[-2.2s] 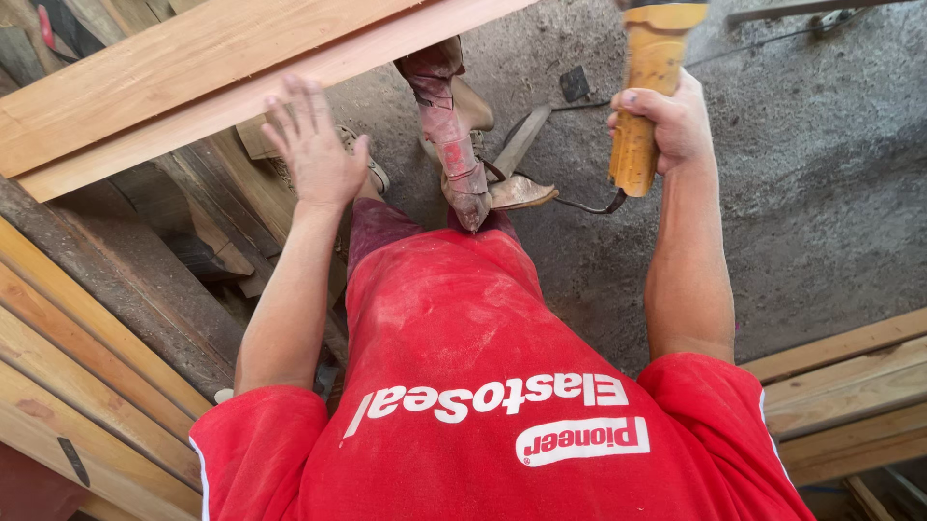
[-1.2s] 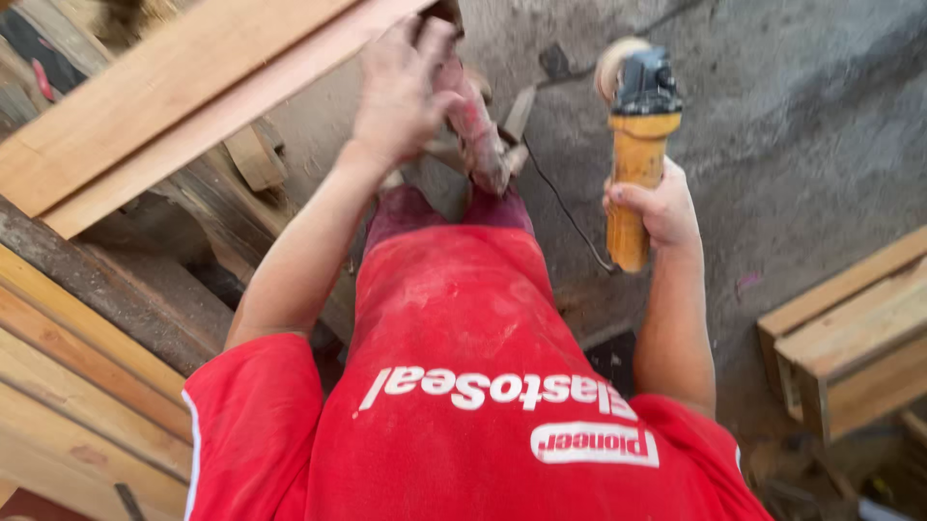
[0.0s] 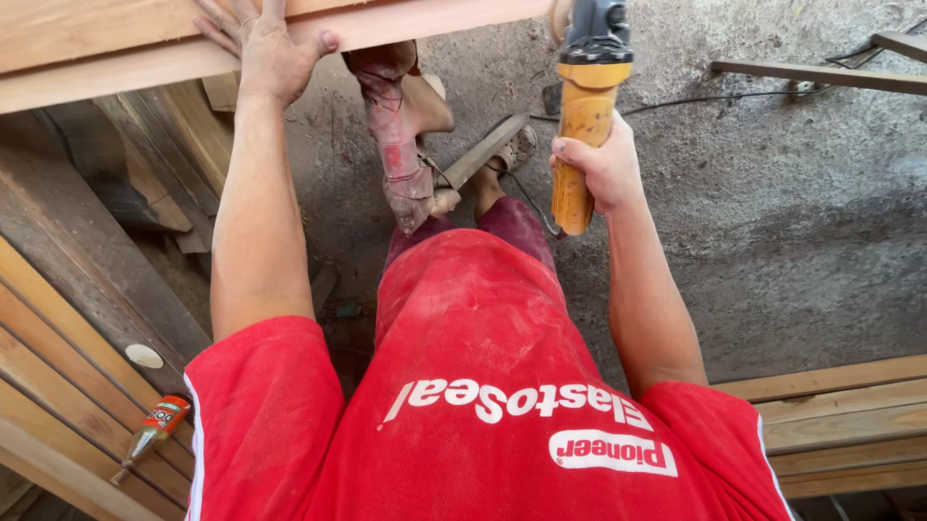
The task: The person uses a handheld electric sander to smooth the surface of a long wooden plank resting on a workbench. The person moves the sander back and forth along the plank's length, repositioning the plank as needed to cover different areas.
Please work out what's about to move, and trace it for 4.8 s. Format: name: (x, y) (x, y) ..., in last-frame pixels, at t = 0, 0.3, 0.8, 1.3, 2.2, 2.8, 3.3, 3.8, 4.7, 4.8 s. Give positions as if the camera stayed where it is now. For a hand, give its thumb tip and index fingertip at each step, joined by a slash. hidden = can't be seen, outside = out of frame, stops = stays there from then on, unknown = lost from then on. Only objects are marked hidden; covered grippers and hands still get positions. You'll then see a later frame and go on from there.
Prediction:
yellow and black electric sander: (588, 98) (491, 99) (642, 236) (664, 350) (719, 306) (665, 274) (739, 411) (764, 412) (768, 361) (786, 348)
left hand: (341, 40)/outside (342, 31)/outside (350, 17)/outside (330, 60)/outside (502, 271)/(510, 235) (346, 273)/(335, 246) (456, 262)/(452, 234) (556, 249)/(559, 218) (696, 143)/(714, 89) (712, 115)/(737, 45)
right hand: (559, 145)/(569, 118) (477, 146)/(485, 113) (617, 263)/(620, 240) (640, 360)/(643, 342) (710, 322)/(695, 290) (640, 308)/(666, 284) (711, 434)/(725, 413) (739, 429)/(748, 410) (744, 370)/(747, 345) (757, 366)/(759, 338)

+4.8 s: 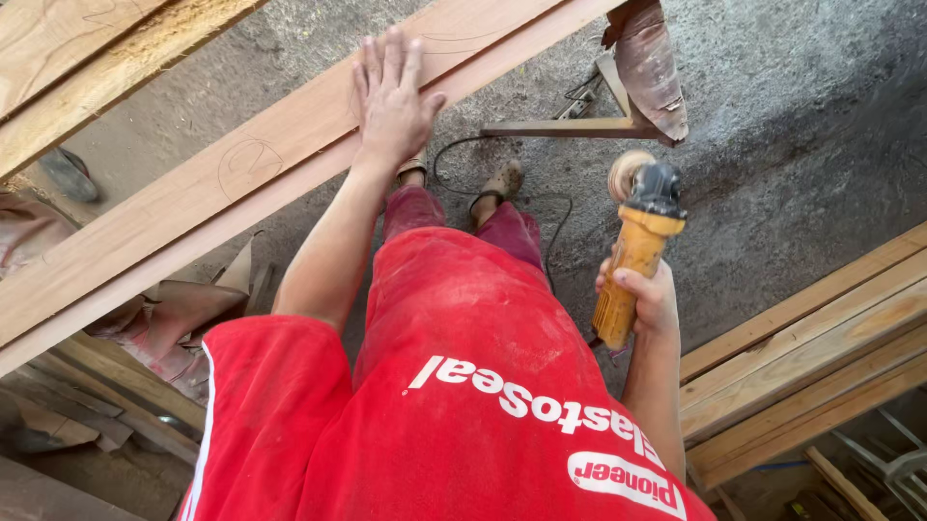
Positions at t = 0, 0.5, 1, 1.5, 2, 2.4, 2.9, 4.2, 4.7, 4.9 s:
yellow and black electric sander: (639, 249) (685, 156) (769, 171) (798, 125) (628, 71) (567, 58) (540, 64) (689, 10) (630, 62) (515, 118)
left hand: (446, 96)/(415, 38) (552, 240)/(561, 188) (684, 276)/(730, 266) (682, 249)/(717, 243) (406, 87)/(365, 85) (313, 128)/(260, 132) (312, 134)/(254, 132) (281, 139)/(227, 134) (290, 145)/(233, 137) (295, 144)/(243, 139)
right hand: (619, 280)/(618, 252) (679, 189)/(650, 152) (743, 203)/(727, 164) (761, 179)/(745, 140) (613, 137)/(614, 98) (562, 112)/(560, 74) (534, 117)/(538, 80) (662, 45)/(659, 31) (617, 111)/(620, 80) (515, 165)/(519, 131)

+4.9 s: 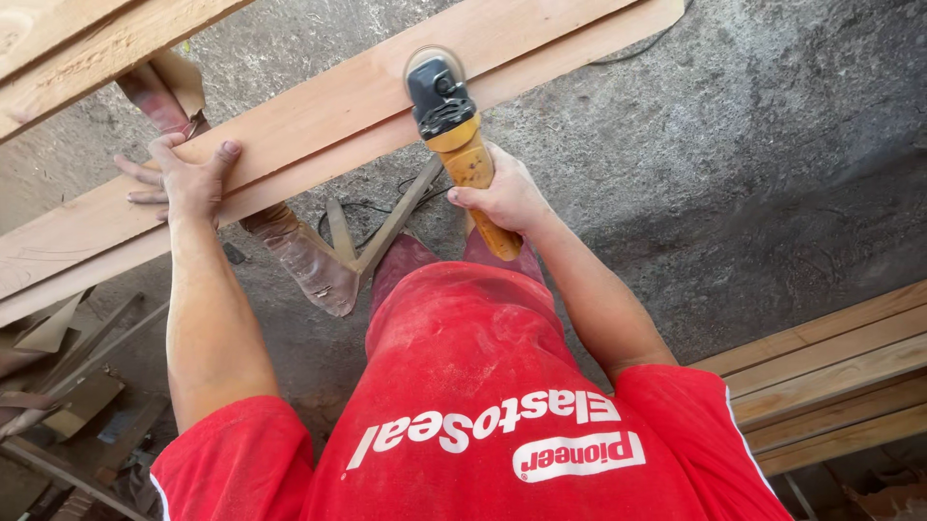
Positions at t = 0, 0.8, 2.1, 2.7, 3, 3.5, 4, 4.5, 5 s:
yellow and black electric sander: (459, 148) (446, 128) (585, 96) (599, 79) (555, 92) (603, 68) (569, 99) (613, 76) (385, 176)
left hand: (236, 145)/(181, 135) (240, 155)/(182, 148) (226, 147)/(168, 137) (235, 162)/(177, 152) (242, 162)/(182, 149) (243, 164)/(185, 155) (229, 161)/(176, 154) (228, 168)/(170, 161) (229, 171)/(190, 172)
right hand: (455, 195)/(463, 160) (438, 169)/(445, 139) (565, 137)/(570, 110) (571, 118)/(579, 96) (535, 135)/(545, 105) (575, 98)/(581, 79) (548, 139)/(555, 111) (584, 118)/(588, 98) (391, 210)/(398, 180)

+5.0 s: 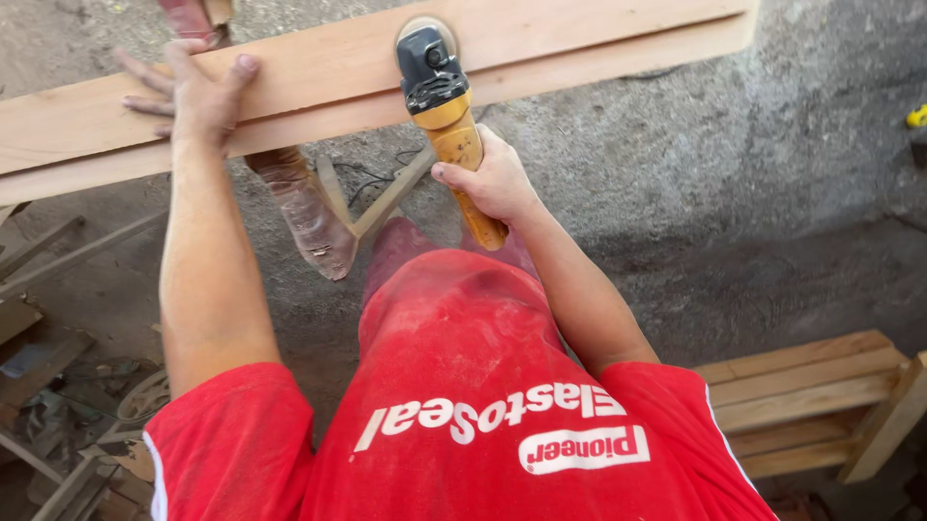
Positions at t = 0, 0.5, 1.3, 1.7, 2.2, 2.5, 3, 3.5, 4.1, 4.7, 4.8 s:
yellow and black electric sander: (450, 130) (528, 85) (499, 62) (446, 78) (519, 72) (423, 67) (494, 27) (476, 44) (660, 23) (621, 62) (647, 53)
right hand: (447, 166)/(459, 139) (507, 126)/(514, 110) (480, 99)/(492, 83) (436, 121)/(446, 102) (495, 104)/(504, 93) (411, 106)/(423, 84) (474, 59)/(484, 47) (463, 83)/(472, 62) (629, 52)/(631, 43) (596, 97)/(601, 82) (612, 83)/(614, 73)

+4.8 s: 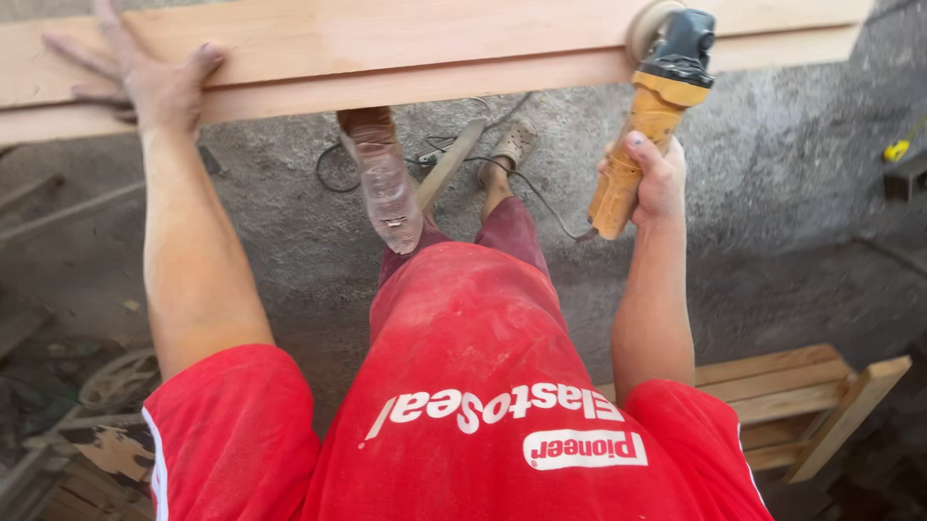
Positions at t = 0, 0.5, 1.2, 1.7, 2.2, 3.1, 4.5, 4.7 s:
yellow and black electric sander: (658, 114) (376, 118) (322, 97) (555, 68) (696, 71) (810, 112) (721, 192) (691, 204)
right hand: (622, 137)/(623, 126) (376, 159)/(388, 132) (316, 134)/(331, 109) (528, 100)/(537, 87) (662, 99)/(664, 81) (772, 135)/(767, 122) (702, 223)/(693, 199) (681, 233)/(661, 202)

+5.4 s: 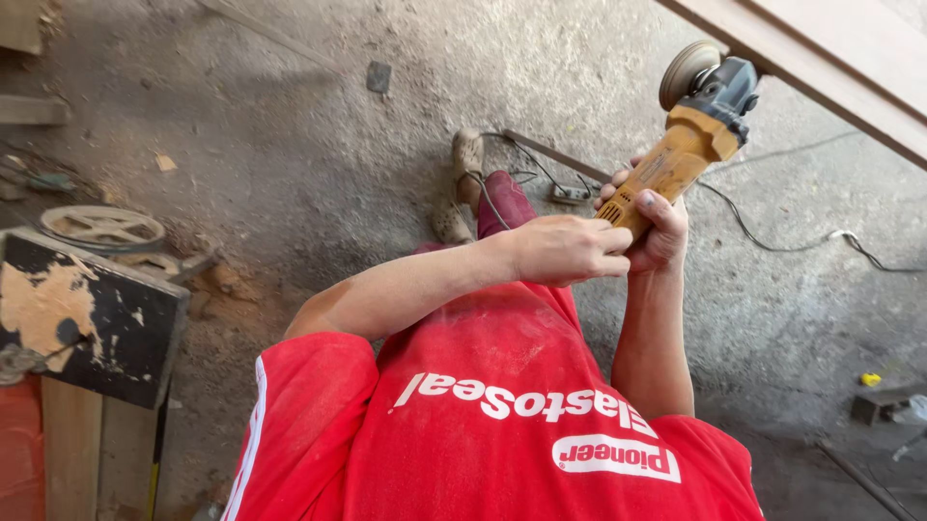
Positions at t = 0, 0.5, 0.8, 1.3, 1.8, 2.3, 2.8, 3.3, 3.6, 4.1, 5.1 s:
yellow and black electric sander: (678, 152) (625, 110) (606, 109) (548, 79) (660, 126) (610, 96) (719, 156) (692, 110) (767, 161) (660, 122) (728, 155)
left hand: (601, 274)/(603, 269) (547, 231)/(557, 232) (512, 183)/(537, 165) outside outside outside outside outside outside outside outside
right hand: (647, 197)/(642, 162) (582, 154)/(578, 135) (565, 134)/(570, 120) (516, 93)/(539, 77) (618, 139)/(637, 126) (586, 116)/(600, 109) (685, 155)/(686, 150) (667, 120)/(672, 113) (740, 167)/(739, 160) (640, 144)/(652, 131) (704, 170)/(707, 158)

